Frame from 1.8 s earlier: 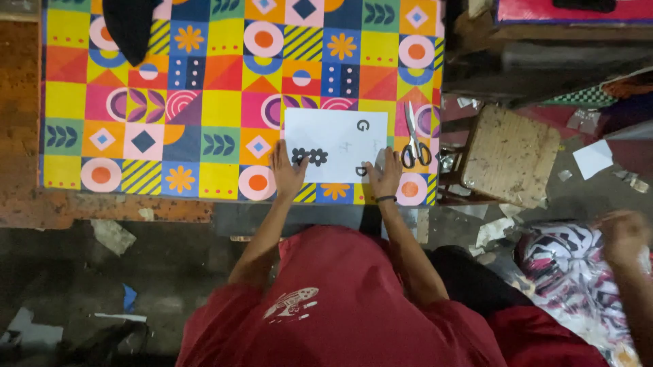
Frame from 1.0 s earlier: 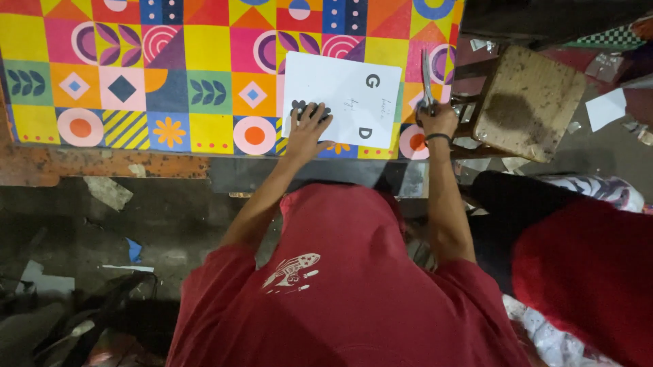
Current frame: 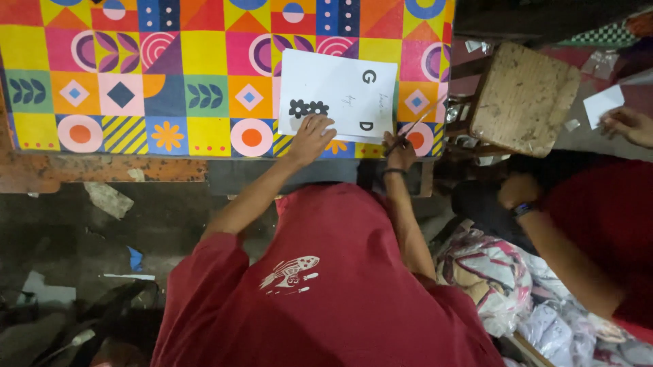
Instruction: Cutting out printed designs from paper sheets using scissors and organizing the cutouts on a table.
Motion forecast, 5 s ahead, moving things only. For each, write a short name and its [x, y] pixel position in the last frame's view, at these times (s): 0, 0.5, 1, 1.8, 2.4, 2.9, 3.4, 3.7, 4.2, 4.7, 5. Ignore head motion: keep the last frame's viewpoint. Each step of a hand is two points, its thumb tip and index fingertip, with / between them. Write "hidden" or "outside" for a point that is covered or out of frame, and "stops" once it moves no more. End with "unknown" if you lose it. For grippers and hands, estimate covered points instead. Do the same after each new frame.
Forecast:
black-handled scissors: [405, 135] [408, 119] [401, 139] [350, 160] [352, 163] [345, 145] [331, 145] [326, 118] [358, 82] [347, 35] [366, 77]
paper with black flower print: [338, 95] [333, 95] [331, 97] [334, 88] [332, 86] [334, 87] [282, 86] [237, 89] [247, 89] [276, 106] [314, 101]
paper with black heart print: hidden hidden hidden [367, 136] [367, 136] [367, 136] [367, 136] [328, 100] [355, 56] [346, 11] [381, 37]
left hand: [333, 133]/[332, 133] [322, 124]/[335, 139] [317, 119]/[311, 132] [330, 117]/[325, 126] [318, 113]/[320, 126] [335, 119]/[326, 127] [273, 116]/[275, 126] [236, 118]/[236, 123] [245, 119]/[242, 122] [267, 134]/[261, 130] [307, 126]/[299, 127]
right hand: [382, 131]/[394, 135] [382, 120]/[392, 127] [378, 140]/[387, 152] [347, 171]/[345, 188] [345, 174]/[347, 190] [342, 153]/[337, 170] [319, 154]/[328, 158] [328, 125]/[354, 101] [351, 97]/[375, 71] [342, 53]/[361, 36] [348, 72]/[363, 64]

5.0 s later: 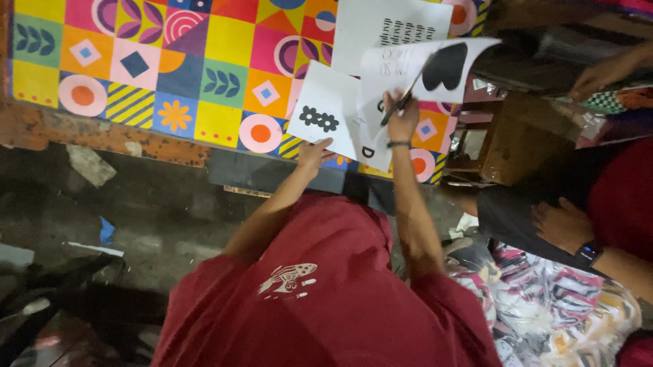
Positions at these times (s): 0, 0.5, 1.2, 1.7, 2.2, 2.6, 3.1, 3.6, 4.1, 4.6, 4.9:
black-handled scissors: [400, 104] [407, 71] [371, 38] [379, 64] [352, 32] [393, 74] [413, 184] [386, 189] [374, 187] [365, 166] [365, 163]
paper with black flower print: [345, 116] [344, 123] [349, 134] [345, 129] [345, 129] [345, 129] [345, 129] [355, 132] [367, 99] stops
paper with black heart print: [423, 69] [439, 78] [420, 41] [411, 25] outside outside outside [405, 15] stops
paper with repeated 'discipline' text: [390, 24] [390, 24] [390, 24] outside hidden hidden hidden hidden hidden hidden hidden
left hand: [332, 138]/[323, 137] [324, 144]/[313, 144] [328, 157]/[310, 166] [317, 39]/[302, 15] [327, 41]/[301, 1] [327, 45]/[321, 15] [342, 44]/[315, 13] [342, 164]/[342, 127] [363, 126]/[354, 98] [359, 121]/[354, 103] [359, 137]/[355, 151]
right hand: [384, 95]/[399, 91] [396, 86]/[422, 76] [364, 57]/[389, 34] [370, 78]/[402, 52] [351, 49]/[367, 31] [375, 81]/[403, 69] [397, 188]/[410, 187] [389, 187]/[365, 197] [365, 230]/[364, 208] [357, 172]/[349, 190] [357, 173]/[350, 189]

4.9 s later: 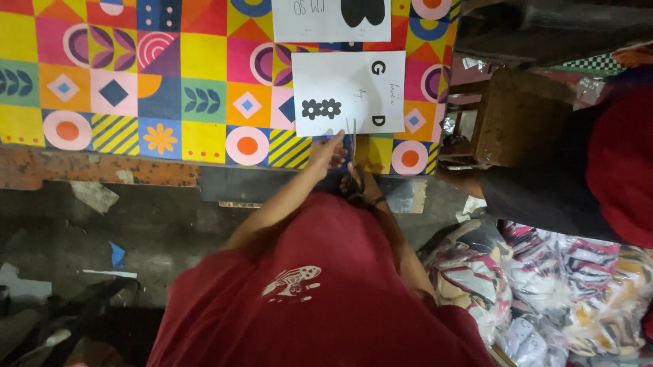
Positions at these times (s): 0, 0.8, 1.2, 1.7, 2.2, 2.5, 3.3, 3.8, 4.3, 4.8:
black-handled scissors: [352, 155] [352, 148] [352, 143] [351, 145] [351, 144] [351, 143] [355, 140] [361, 137] stops
paper with black flower print: [349, 93] [355, 97] [355, 93] [353, 96] [353, 96] [355, 101] [360, 108] [363, 112] stops
left hand: [343, 129]/[341, 143] [348, 128]/[345, 136] [349, 127]/[344, 133] [351, 129]/[342, 135] [349, 131]/[346, 138] [350, 134]/[347, 140] [353, 137]/[348, 144] [353, 142]/[347, 150] [350, 134]/[346, 143] [349, 138]/[345, 146]
right hand: [345, 166]/[340, 183] [345, 154]/[341, 175] [342, 153]/[343, 171] [341, 156]/[342, 175] [343, 158]/[344, 176] [341, 153]/[344, 167] [345, 150]/[345, 169] [351, 142]/[348, 163] [350, 144]/[348, 162] [349, 147]/[350, 166]

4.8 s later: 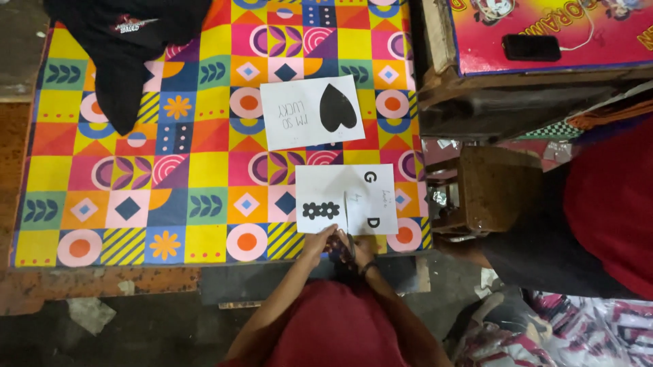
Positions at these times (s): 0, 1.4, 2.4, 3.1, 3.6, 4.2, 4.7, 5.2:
black-handled scissors: [347, 220] [348, 213] [350, 214] [350, 214] [349, 213] [347, 207] [381, 223] [393, 209]
paper with black flower print: [345, 199] [346, 202] [341, 207] [341, 210] [341, 210] [324, 211] [336, 199] [368, 213]
paper half with letters G and D: hidden hidden hidden hidden hidden [375, 211] [375, 211] [396, 200]
left hand: [336, 221]/[334, 229] [339, 223]/[337, 228] [341, 231]/[338, 236] [341, 225]/[330, 229] [340, 236]/[335, 239] [338, 236]/[334, 240] [350, 231]/[345, 233] [385, 245]/[374, 264]
right hand: [337, 229]/[341, 247] [326, 216]/[339, 232] [331, 210]/[341, 230] [333, 208]/[342, 226] [330, 205]/[340, 219] [332, 210]/[339, 226] [384, 219]/[384, 234] [386, 221]/[403, 213]

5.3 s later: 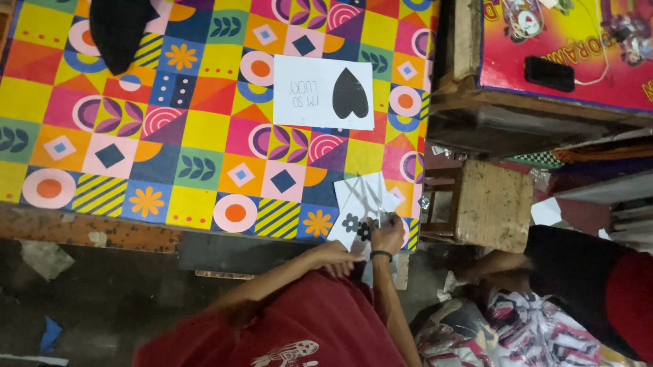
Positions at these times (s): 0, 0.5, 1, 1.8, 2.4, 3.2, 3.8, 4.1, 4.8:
black-handled scissors: [382, 207] [345, 206] [328, 222] [334, 228] [340, 217] [341, 214] [341, 214] [342, 215] [392, 213]
paper with black flower print: [357, 209] [314, 216] [306, 203] [315, 215] stops
paper with black heart print: [323, 93] [323, 93] [323, 93] [323, 93] [323, 93] [324, 99] [325, 86] [326, 88] [345, 175]
left hand: [366, 259]/[352, 269] [309, 240]/[302, 214] [312, 225]/[292, 202] [314, 210]/[296, 188] [331, 125]/[334, 108] [315, 135]/[323, 122] [328, 104]/[324, 103] [326, 100]/[324, 98] [348, 212]/[351, 207]
right hand: [376, 221]/[393, 215] [336, 218]/[352, 213] [329, 239]/[341, 229] [330, 243]/[345, 228] [334, 225]/[348, 217] [334, 222]/[349, 216] [332, 220]/[348, 215] [333, 222]/[347, 217] [374, 203]/[380, 213]

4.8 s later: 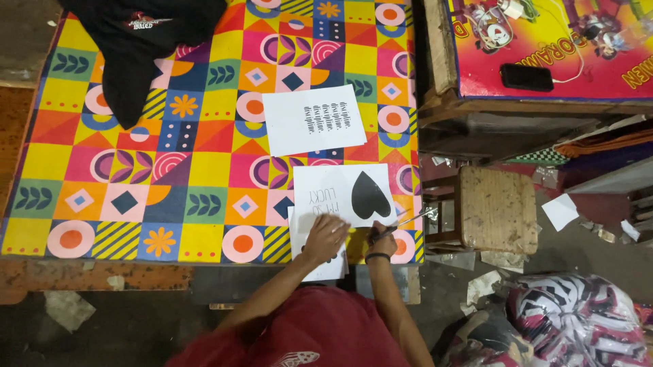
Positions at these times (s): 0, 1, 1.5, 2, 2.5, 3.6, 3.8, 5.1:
black-handled scissors: [394, 227] [371, 263] [365, 240] [364, 238] [365, 239] [370, 231] [370, 232] [375, 224]
paper with black heart print: [344, 196] [361, 191] [367, 199] [367, 199] [368, 201] [370, 209] [371, 210] [369, 218]
left hand: [349, 231]/[351, 226] [355, 216]/[351, 219] [359, 223]/[349, 229] [359, 221]/[351, 226] [361, 219]/[351, 226] [362, 231]/[353, 237] [362, 230]/[354, 237] [360, 239]/[353, 241]
right hand: [375, 220]/[382, 229] [374, 267]/[359, 285] [362, 248]/[355, 261] [360, 247]/[355, 265] [358, 248]/[356, 267] [361, 237]/[360, 257] [360, 238]/[359, 257] [359, 225]/[361, 241]

